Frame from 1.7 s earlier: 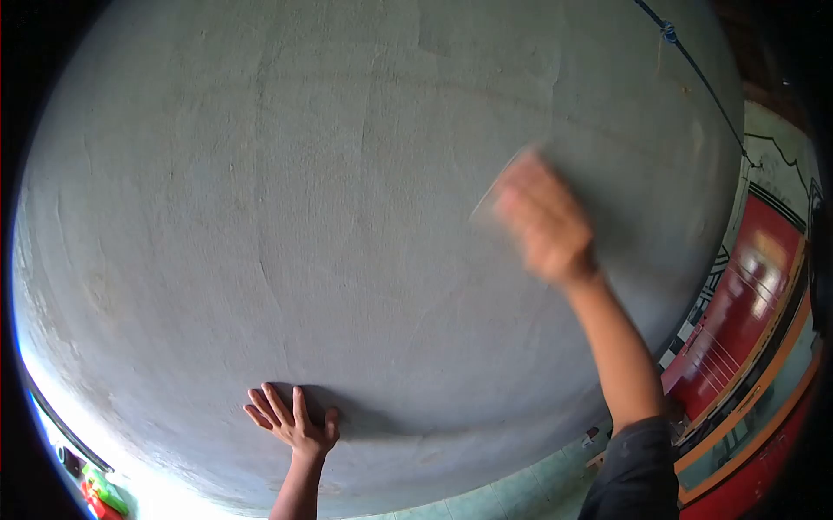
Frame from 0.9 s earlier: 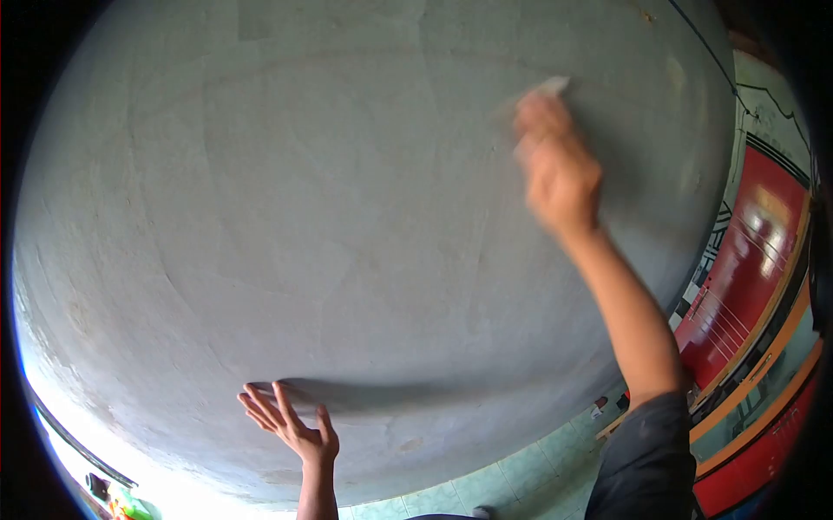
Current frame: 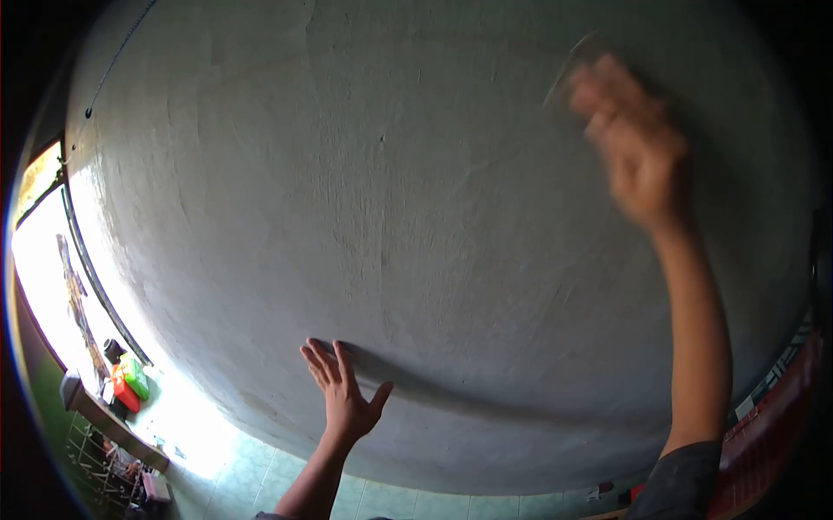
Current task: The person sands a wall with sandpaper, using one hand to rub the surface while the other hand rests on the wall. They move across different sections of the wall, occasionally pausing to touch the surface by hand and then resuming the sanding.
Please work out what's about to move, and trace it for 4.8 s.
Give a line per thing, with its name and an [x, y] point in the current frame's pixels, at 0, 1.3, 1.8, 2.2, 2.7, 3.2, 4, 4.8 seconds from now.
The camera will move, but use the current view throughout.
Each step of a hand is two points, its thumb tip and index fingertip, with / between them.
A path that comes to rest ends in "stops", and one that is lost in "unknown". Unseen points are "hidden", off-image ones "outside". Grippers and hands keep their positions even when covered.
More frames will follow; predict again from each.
folded piece of sandpaper: [574, 73] [344, 154] [347, 238] [468, 176] [507, 264] [735, 227] [230, 257] hidden
left hand: [384, 384]/[335, 340] [263, 331]/[226, 298] [256, 331]/[228, 298] [257, 331]/[231, 298] [280, 357]/[233, 315] [292, 407]/[229, 344] [134, 295]/[104, 232] [124, 293]/[99, 250]
right hand: [592, 145]/[577, 115] [369, 176]/[373, 163] [349, 252]/[369, 256] [446, 207]/[451, 223] [538, 281]/[549, 296] [733, 248]/[747, 283] [243, 217]/[286, 230] [183, 10]/outside

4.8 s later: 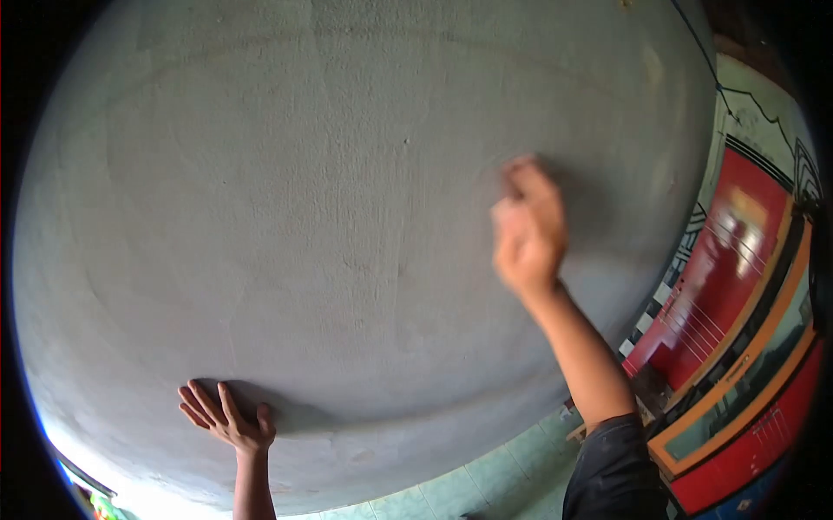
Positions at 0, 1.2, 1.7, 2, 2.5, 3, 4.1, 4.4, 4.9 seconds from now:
folded piece of sandpaper: [512, 179] [486, 142] [531, 224] [481, 273] [563, 225] [556, 241] [526, 239] [557, 198] [387, 165]
left hand: [260, 404]/[216, 380] [237, 401]/[201, 376] [240, 402]/[202, 377] [263, 427]/[228, 384] [317, 436]/[273, 383] [393, 395]/[350, 367] [407, 387]/[367, 355] [403, 382]/[376, 337] [188, 299]/[158, 229]
right hand: [484, 233]/[480, 222] [451, 177]/[453, 172] [501, 252]/[503, 246] [473, 308]/[469, 302] [576, 235]/[577, 239] [545, 258]/[556, 248] [538, 239]/[524, 234] [569, 197]/[560, 187] [417, 165]/[380, 159]

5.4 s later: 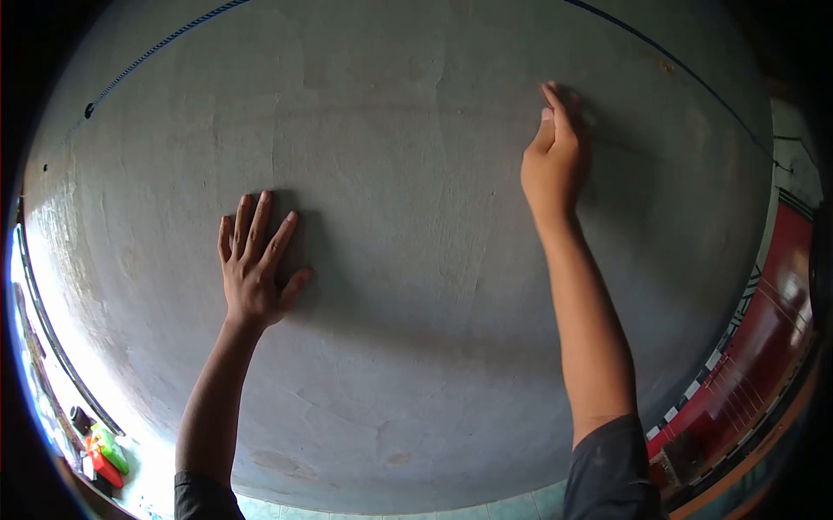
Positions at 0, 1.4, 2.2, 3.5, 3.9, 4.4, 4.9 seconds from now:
folded piece of sandpaper: [552, 104] [482, 170] [609, 190] [727, 174] [711, 166] [685, 143] [709, 145]
left hand: [306, 264]/[293, 212] [302, 286]/[287, 239] [360, 288]/[324, 228] [630, 283]/[627, 218] [579, 304]/[552, 228] [497, 282]/[486, 197] [461, 300]/[469, 232]
right hand: [520, 120]/[507, 93] [504, 181]/[490, 160] [626, 210]/[618, 187] [723, 191]/[724, 173] [701, 178]/[707, 158] [686, 169]/[685, 141] [694, 155]/[694, 138]

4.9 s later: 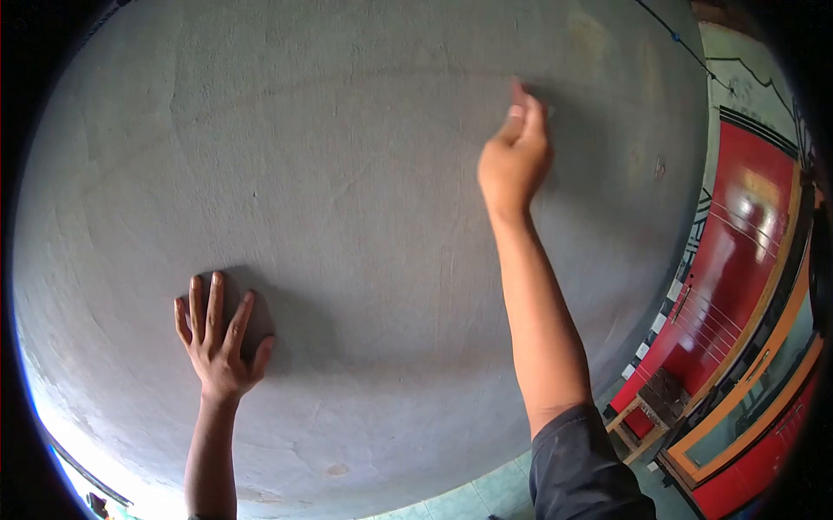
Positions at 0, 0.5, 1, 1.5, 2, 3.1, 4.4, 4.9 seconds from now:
folded piece of sandpaper: [522, 97] [562, 116] [568, 96] [623, 106] [592, 91] [513, 148] [528, 216] [478, 195]
left hand: [267, 331]/[248, 290] [272, 333]/[244, 289] [327, 294]/[278, 232] [484, 221]/[442, 173] unknown
right hand: [499, 118]/[497, 97] [543, 132]/[542, 112] [565, 130]/[562, 117] [626, 123]/[622, 116] [605, 99]/[602, 91] [519, 166]/[517, 166] [518, 229]/[513, 224] [494, 209]/[489, 206]

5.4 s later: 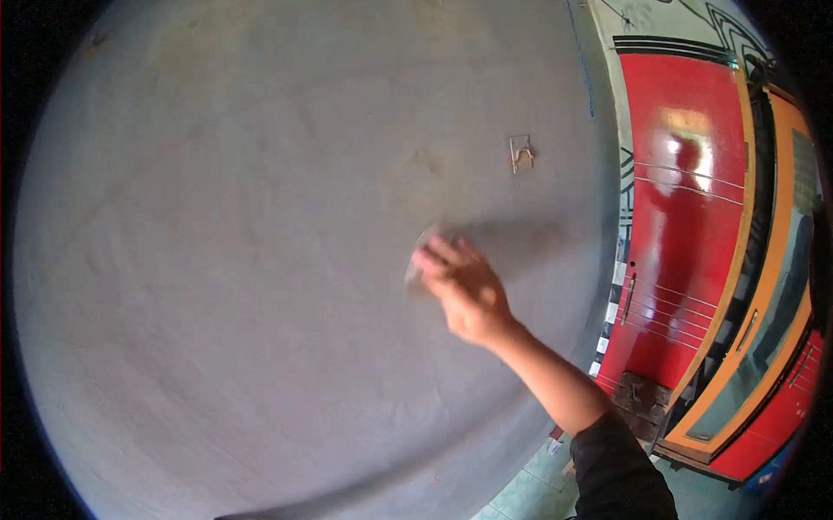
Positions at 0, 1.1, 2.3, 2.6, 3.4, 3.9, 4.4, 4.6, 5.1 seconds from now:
folded piece of sandpaper: hidden [468, 243] [470, 158] [483, 228] [478, 155] [470, 168] [485, 206] [458, 134] [503, 267]

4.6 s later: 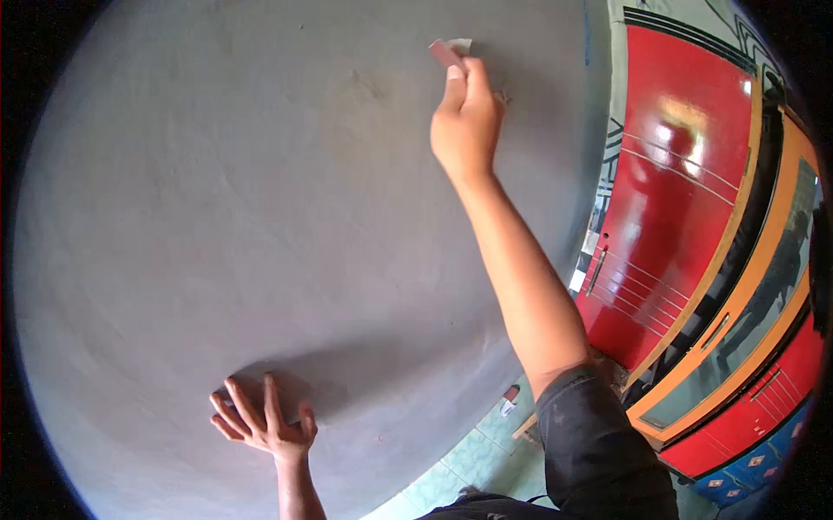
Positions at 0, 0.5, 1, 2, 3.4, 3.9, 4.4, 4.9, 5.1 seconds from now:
folded piece of sandpaper: [449, 53] [478, 208] [520, 133] [540, 101] [541, 110] [539, 123] [542, 69] [558, 34] [481, 73]
left hand: [301, 399]/[262, 373] [300, 398]/[264, 375] [301, 388]/[259, 369] [415, 306]/[384, 277] [422, 319]/[384, 296] [411, 328]/[386, 304] [388, 333]/[377, 297] [333, 350]/[282, 328] [303, 373]/[246, 354]
right hand: [458, 82]/[449, 71] [467, 225]/[470, 208] [515, 152]/[511, 149] [543, 113]/[547, 111] [548, 116]/[547, 109] [546, 126]/[544, 122] [544, 90]/[544, 82] [550, 58]/[549, 56] [509, 91]/[508, 87]

